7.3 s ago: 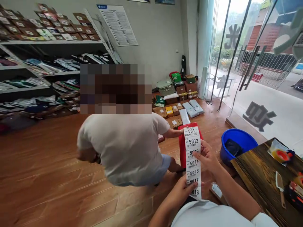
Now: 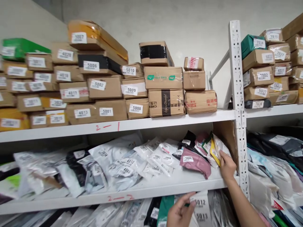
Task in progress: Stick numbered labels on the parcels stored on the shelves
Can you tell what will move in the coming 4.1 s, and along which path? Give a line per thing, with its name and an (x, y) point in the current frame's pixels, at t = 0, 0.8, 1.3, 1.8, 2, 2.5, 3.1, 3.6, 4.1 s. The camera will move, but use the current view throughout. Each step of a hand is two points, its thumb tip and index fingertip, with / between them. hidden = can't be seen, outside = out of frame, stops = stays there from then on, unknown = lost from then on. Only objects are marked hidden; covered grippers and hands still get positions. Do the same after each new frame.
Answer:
strip of numbered labels: (201, 211) (153, 217) (139, 208) (136, 183) (138, 182) (129, 179) (132, 179) (127, 179) (125, 181)
white label 5012: (199, 202) (161, 176) (147, 171) (136, 143) (149, 113) (160, 109) stops
white label 5013: (201, 216) (160, 190) (147, 184) (140, 155) (146, 144) (142, 144) (144, 136) (139, 136) (150, 87)
white label 5014: hidden (158, 204) (143, 198) (138, 169) (144, 158) (137, 157) (144, 146) (137, 147) (135, 144)
white label 5015: hidden (144, 221) (126, 214) (124, 186) (130, 174) (123, 172) (132, 159) (123, 164) (121, 158)
white label 5017: hidden outside outside (133, 203) (139, 187) (129, 184) (137, 171) (130, 175) (133, 171)
white label 5018: hidden outside outside (127, 222) (135, 201) (123, 198) (131, 184) (123, 189) (126, 187)
left hand: (192, 198)/(192, 193) (159, 176)/(163, 172) (148, 173)/(149, 175) (137, 148)/(145, 150) (138, 148)/(145, 153) (132, 145)/(143, 146) (141, 142)/(142, 145) (137, 134)/(138, 142) (132, 149)/(138, 152)
right hand: (222, 156)/(219, 152) (163, 175)/(166, 168) (150, 168)/(154, 165) (143, 138)/(140, 141) (155, 111)/(154, 112) (161, 111)/(163, 108) (142, 140)/(144, 135) (141, 133)/(145, 132) (154, 87)/(153, 88)

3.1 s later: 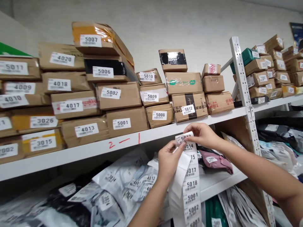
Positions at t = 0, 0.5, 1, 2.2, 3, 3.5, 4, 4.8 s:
strip of numbered labels: (189, 180) (186, 181) (185, 183) (183, 172) (190, 193) (178, 167) (219, 158) (234, 160)
white label 5013: (185, 137) (182, 138) (181, 92) (184, 87) stops
white label 5014: (189, 147) (184, 149) (181, 145) (171, 122) (173, 63) (178, 63) stops
white label 5015: (191, 158) (186, 164) (183, 158) (177, 133) (190, 181) (175, 140) (211, 123) (224, 103)
white label 5017: (191, 172) (187, 177) (188, 172) hidden (184, 197) (178, 152) (219, 132) (233, 137)
white label 5018: (191, 185) (188, 191) (189, 188) (184, 157) (182, 162) (182, 165) (206, 157) (232, 147)
left hand: (186, 143)/(182, 147) (183, 135)/(179, 145) (183, 150)/(181, 155) (172, 121)/(169, 129) (183, 190)/(173, 206) (173, 150)/(175, 152) (216, 131)/(210, 133) (216, 131)/(214, 136)
right hand: (184, 142)/(183, 137) (183, 135)/(184, 134) (183, 92)/(183, 92) (172, 120)/(173, 119) (180, 59)/(177, 57) (175, 136)/(172, 130) (214, 118)/(213, 120) (228, 117)/(225, 116)

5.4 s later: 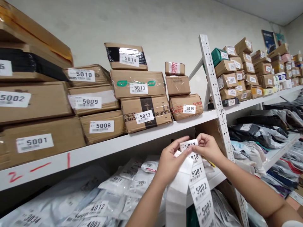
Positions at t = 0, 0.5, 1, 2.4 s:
strip of numbered labels: (195, 182) (192, 177) (187, 171) (180, 173)
white label 5017: (189, 146) (179, 135) (178, 87) (177, 86)
white label 5018: (194, 158) (187, 146) (179, 138) (169, 131)
left hand: (191, 148)/(187, 136) (183, 139)/(182, 145) (178, 143)/(176, 147) (164, 131)/(165, 139)
right hand: (188, 149)/(197, 145) (183, 130)/(185, 130) (180, 84)/(179, 83) (166, 130)/(170, 129)

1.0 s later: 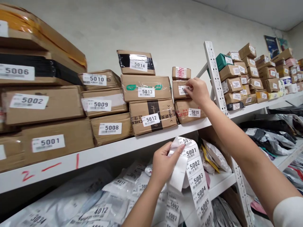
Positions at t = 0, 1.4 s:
strip of numbered labels: (193, 175) (187, 177)
white label 5018: (185, 141) (175, 133)
left hand: (184, 146)/(181, 150) (171, 133)/(171, 141)
right hand: (185, 88)/(185, 87) (173, 132)/(177, 131)

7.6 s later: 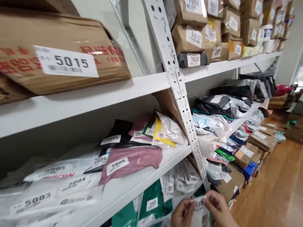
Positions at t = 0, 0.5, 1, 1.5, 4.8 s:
strip of numbered labels: (200, 214) (211, 209) (211, 212) outside outside
left hand: (196, 196)/(196, 203) (199, 193)/(199, 201) (203, 196)/(200, 198) outside unknown
right hand: (202, 199)/(204, 205) (208, 189)/(209, 198) (206, 190)/(207, 198) outside outside

